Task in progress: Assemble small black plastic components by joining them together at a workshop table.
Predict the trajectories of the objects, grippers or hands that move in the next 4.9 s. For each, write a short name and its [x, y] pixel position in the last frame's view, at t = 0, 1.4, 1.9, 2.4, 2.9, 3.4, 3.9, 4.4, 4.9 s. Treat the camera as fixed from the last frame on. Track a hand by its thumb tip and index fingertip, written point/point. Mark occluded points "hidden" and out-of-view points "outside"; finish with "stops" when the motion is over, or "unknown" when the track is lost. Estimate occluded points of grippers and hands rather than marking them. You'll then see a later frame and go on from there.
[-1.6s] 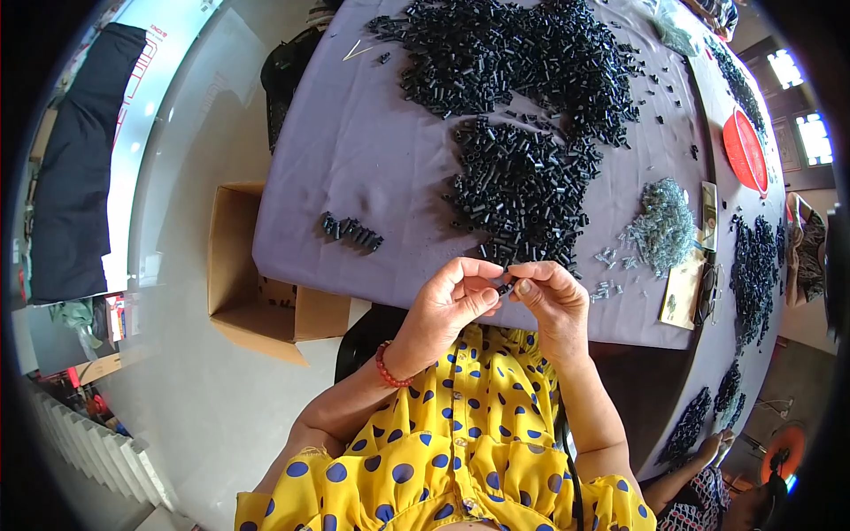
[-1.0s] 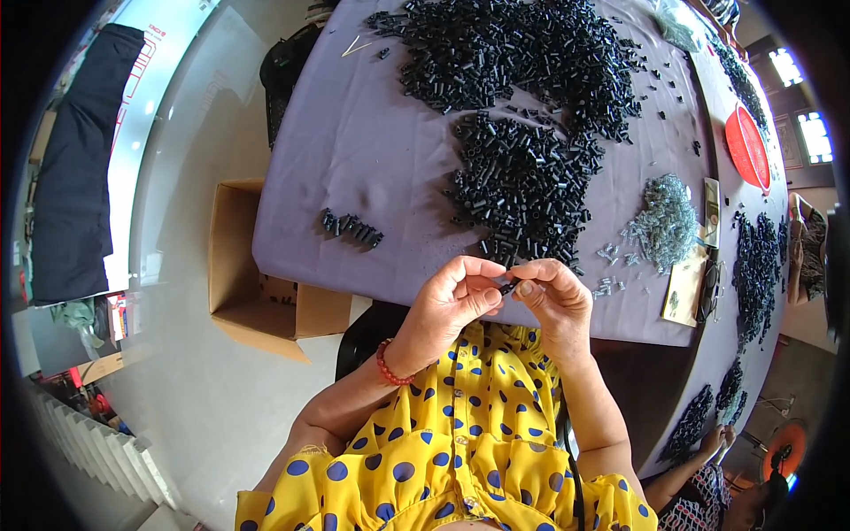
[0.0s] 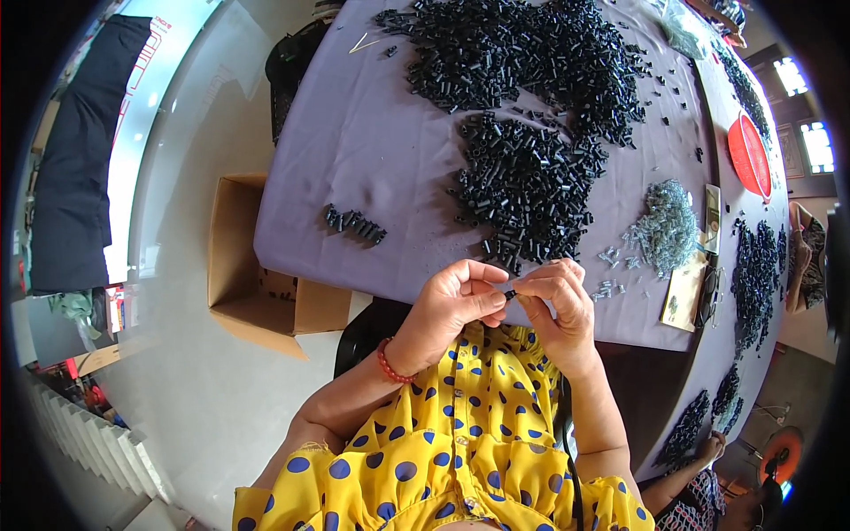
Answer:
left hand: [499, 292]/[499, 277] [495, 284]/[505, 266] [492, 283]/[506, 272] [491, 280]/[501, 263] [330, 221]/[313, 207] [385, 229]/[379, 214] [479, 254]/[485, 245] [473, 255]/[478, 245] [472, 255]/[476, 245]
right hand: [520, 293]/[520, 288] [493, 304]/[513, 273] [491, 307]/[507, 274] [493, 307]/[512, 261] [515, 294]/[510, 282] [523, 300]/[521, 287] [538, 312]/[540, 299] [620, 291]/[624, 279] [614, 290]/[611, 279]

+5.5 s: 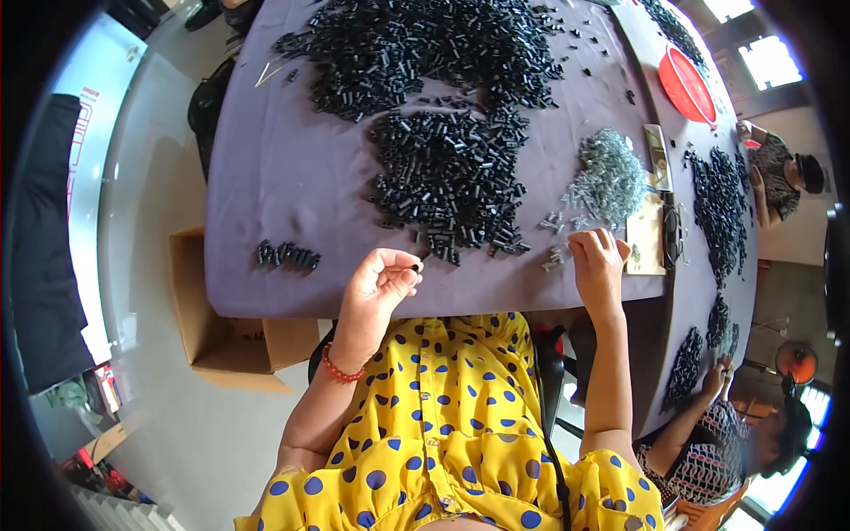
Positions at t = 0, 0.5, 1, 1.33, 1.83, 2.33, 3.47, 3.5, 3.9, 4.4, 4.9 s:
small black plastic tube: [417, 268] [425, 273] [438, 278] [447, 281] [452, 284] [453, 285] [415, 283] [415, 283] [420, 280] [438, 284] [440, 283]
small black plastic sleeve: hidden hidden hidden hidden hidden hidden hidden hidden [442, 252] [462, 268] [458, 273]
left hand: [412, 272]/[413, 262] [420, 277]/[421, 270] [428, 273]/[447, 259] [438, 276]/[451, 266] [445, 282]/[453, 269] [444, 284]/[453, 273] [405, 280]/[411, 271] [405, 280]/[411, 271] [410, 277]/[416, 268] [425, 278]/[434, 269] [426, 279]/[436, 271]
right hand: [575, 244]/[573, 241] [569, 247]/[575, 242] [557, 247]/[559, 241] [484, 285]/[482, 275] [469, 278]/[461, 269] [467, 282]/[455, 271] [428, 242]/[428, 233] [428, 242]/[428, 234] [447, 250]/[448, 244] [469, 267]/[460, 253] [465, 270]/[456, 257]

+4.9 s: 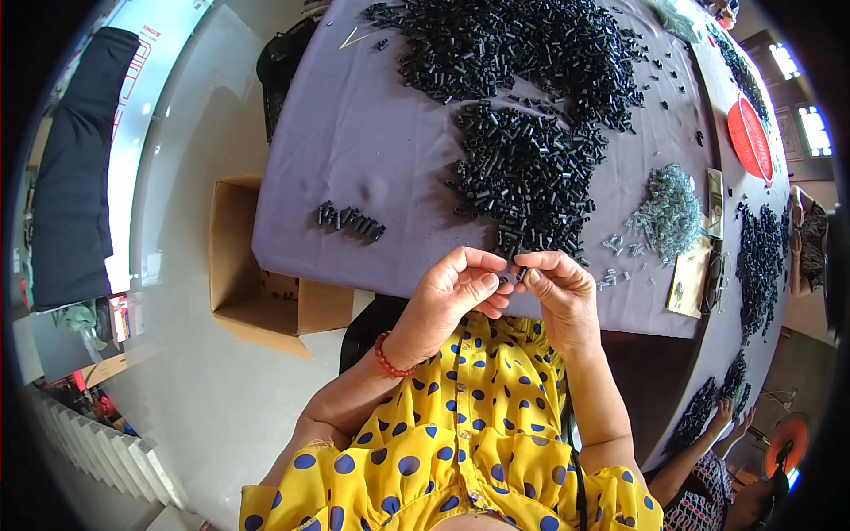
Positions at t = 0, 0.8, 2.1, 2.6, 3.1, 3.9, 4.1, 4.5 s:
small black plastic tube: [502, 280] [503, 283] [509, 283] [506, 284] [507, 287] [520, 282] stops
right hand: [528, 272]/[522, 258] [534, 271]/[526, 260] [527, 276]/[519, 270] [521, 280]/[516, 275] [519, 282]/[519, 276] [516, 294]/[524, 270] [511, 297]/[521, 267] [508, 297]/[517, 262]

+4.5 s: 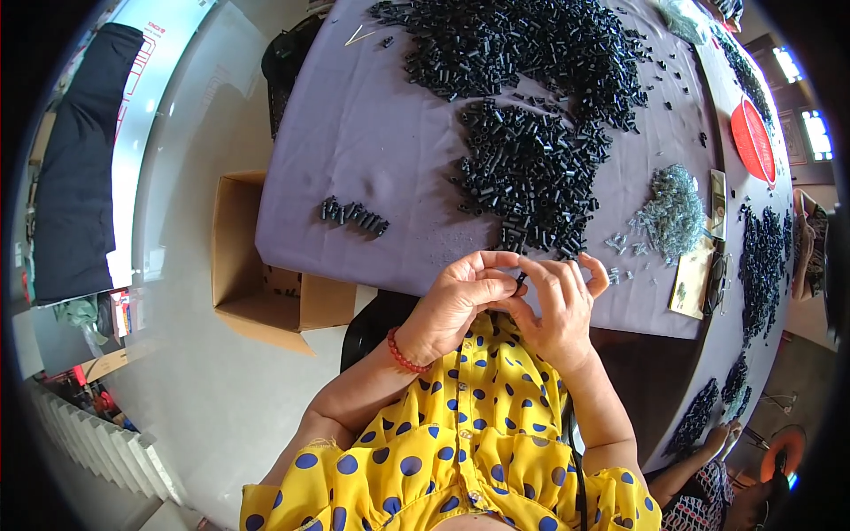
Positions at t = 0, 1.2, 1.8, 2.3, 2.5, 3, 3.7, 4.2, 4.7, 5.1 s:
small black plastic tube: hidden hidden hidden hidden hidden hidden hidden [452, 273] [452, 273] [477, 252]
left hand: [503, 276]/[514, 260] [355, 223]/[332, 199] [406, 227]/[392, 208] [376, 207]/[376, 195] [406, 204]/[406, 186] [499, 211]/[503, 191] [460, 225]/[464, 202] [450, 237]/[453, 214] [432, 244]/[431, 222] [466, 248]/[474, 233]
right hand: [511, 294]/[521, 259] [528, 285]/[523, 273] [527, 280]/[524, 270] [525, 281]/[521, 270] [524, 282]/[523, 271] [519, 282]/[518, 270] [520, 277]/[519, 261] [504, 255]/[497, 223] [527, 279]/[518, 255] [530, 288]/[518, 264]

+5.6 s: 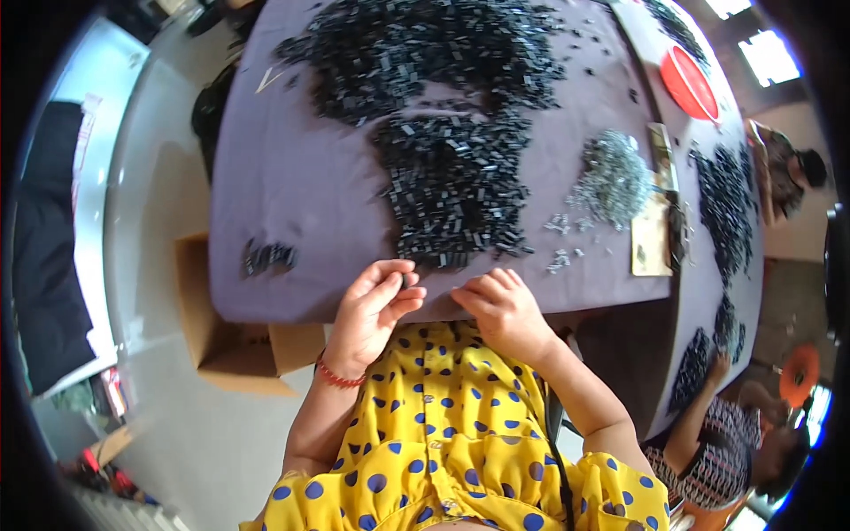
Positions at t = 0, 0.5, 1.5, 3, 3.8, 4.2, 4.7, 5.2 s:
small black plastic tube: [404, 280] [436, 303] hidden hidden hidden [427, 282] stops
left hand: [393, 275]/[405, 266] [425, 295]/[435, 289] [447, 325]/[461, 320] [443, 321]/[454, 312] [465, 290]/[471, 278] [544, 268]/[558, 249] [540, 273]/[556, 251] [485, 297]/[490, 269]
right hand: [481, 312]/[457, 293] [589, 263]/[592, 256] [567, 273]/[571, 268] [561, 271]/[557, 258] [561, 267]/[561, 258] [560, 284]/[557, 266] [572, 282]/[574, 267] [496, 295]/[498, 290]

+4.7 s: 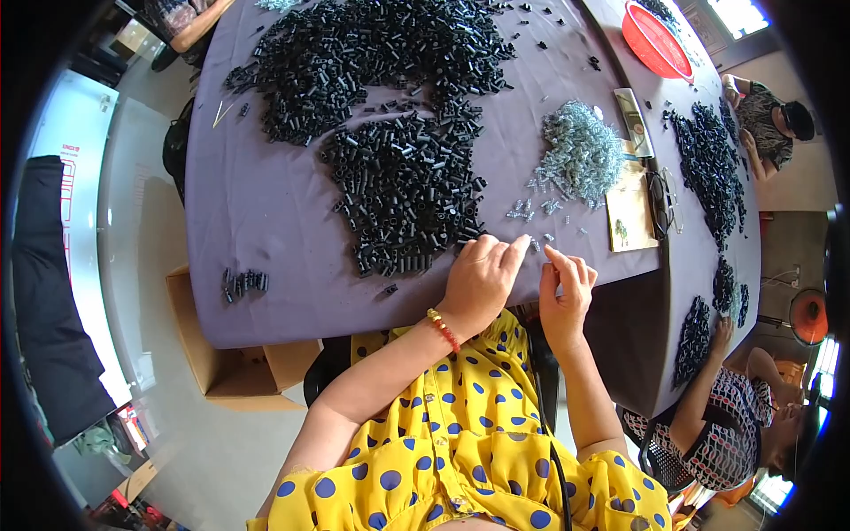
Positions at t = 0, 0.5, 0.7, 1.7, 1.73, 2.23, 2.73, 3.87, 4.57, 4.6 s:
small black plastic tube: [390, 289] [390, 289] [390, 289] [390, 289] [390, 289] [390, 289] [403, 298] [435, 299] stops
left hand: [510, 263]/[524, 238] [454, 295]/[452, 267] [453, 299]/[451, 271] [452, 289]/[452, 268] [454, 288]/[455, 267] [360, 280]/[353, 266] [409, 301]/[413, 274] [435, 304]/[436, 290] [423, 298]/[427, 283] [420, 298]/[423, 282]
right hand: [547, 267]/[546, 251] [465, 292]/[468, 286] [464, 294]/[469, 292] [488, 281]/[488, 275] [488, 280]/[489, 273] [495, 276]/[494, 274] [484, 281]/[483, 279] [457, 295]/[455, 292] [464, 290]/[454, 283] [469, 285]/[460, 276]

